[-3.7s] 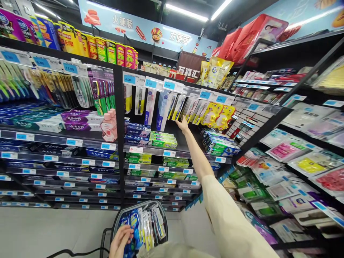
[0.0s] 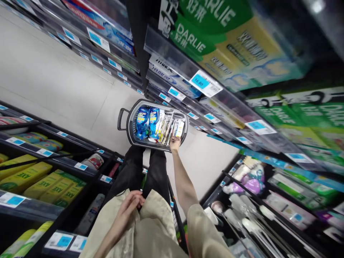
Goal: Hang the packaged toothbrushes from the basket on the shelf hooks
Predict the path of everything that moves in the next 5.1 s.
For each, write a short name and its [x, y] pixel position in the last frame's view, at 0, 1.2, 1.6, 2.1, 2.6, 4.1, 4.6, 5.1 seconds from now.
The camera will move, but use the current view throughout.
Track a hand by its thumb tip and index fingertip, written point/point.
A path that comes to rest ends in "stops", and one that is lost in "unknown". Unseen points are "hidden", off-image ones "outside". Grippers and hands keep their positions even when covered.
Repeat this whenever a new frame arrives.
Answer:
white and yellow toothbrush pack: hidden [182, 164] [236, 227] outside hidden hidden hidden hidden
left hand: [138, 197]/[142, 193] [178, 218]/[180, 208] [218, 249]/[213, 236] outside outside outside outside outside

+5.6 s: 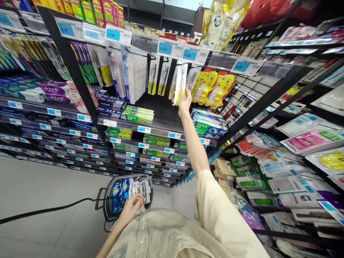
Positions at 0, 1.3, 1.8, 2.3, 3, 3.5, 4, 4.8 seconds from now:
left hand: [143, 198]/[143, 200] [145, 202]/[145, 205] [134, 216]/[137, 219] [125, 222]/[129, 223] [120, 229]/[124, 231] [122, 241]/[126, 248] [121, 236]/[123, 245] [116, 237]/[118, 246]
right hand: [182, 88]/[183, 85] [163, 128]/[156, 126] [133, 179]/[129, 181] unknown

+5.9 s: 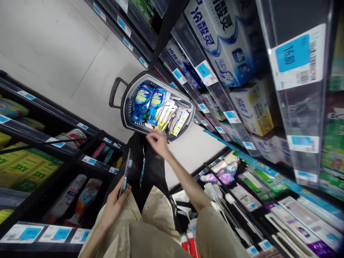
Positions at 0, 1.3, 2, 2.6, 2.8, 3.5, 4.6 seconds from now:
right hand: [149, 137]/[146, 138] outside unknown

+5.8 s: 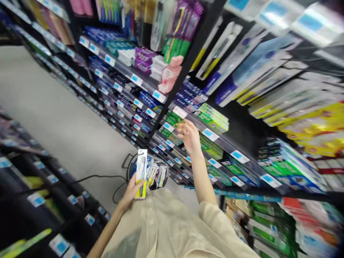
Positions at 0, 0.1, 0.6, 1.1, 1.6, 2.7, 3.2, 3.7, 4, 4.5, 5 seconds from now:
white and yellow toothbrush pack: [141, 173] [142, 170] [141, 171] [149, 163] [165, 154] [279, 97] [274, 96] [270, 96] stops
left hand: [145, 180]/[143, 172] [145, 180]/[143, 173] [142, 181]/[140, 171] [149, 178]/[148, 176] [156, 179]/[154, 180] [147, 183]/[145, 182] [147, 184]/[145, 182] [146, 185]/[146, 185] [150, 187]/[151, 190] [153, 189]/[155, 191] [148, 201]/[150, 206]
right hand: [185, 124]/[184, 122] [161, 149]/[160, 148] [142, 175]/[142, 175] [151, 164]/[152, 162] [176, 165]/[176, 158] [284, 109]/[281, 101] unknown

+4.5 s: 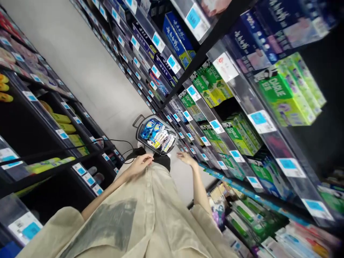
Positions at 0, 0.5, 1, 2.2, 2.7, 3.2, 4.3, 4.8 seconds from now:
white and yellow toothbrush pack: hidden hidden [167, 142] [173, 152] [185, 152] hidden hidden hidden
left hand: [152, 160]/[154, 161] [148, 164]/[149, 168] [147, 163]/[148, 167] [182, 161]/[172, 151] [184, 163]/[178, 153] [182, 166]/[180, 162] [158, 167]/[159, 163] unknown
right hand: [175, 154]/[177, 155] [163, 148]/[163, 147] [164, 148]/[165, 146] [178, 169]/[176, 166] [177, 167]/[175, 161] unknown

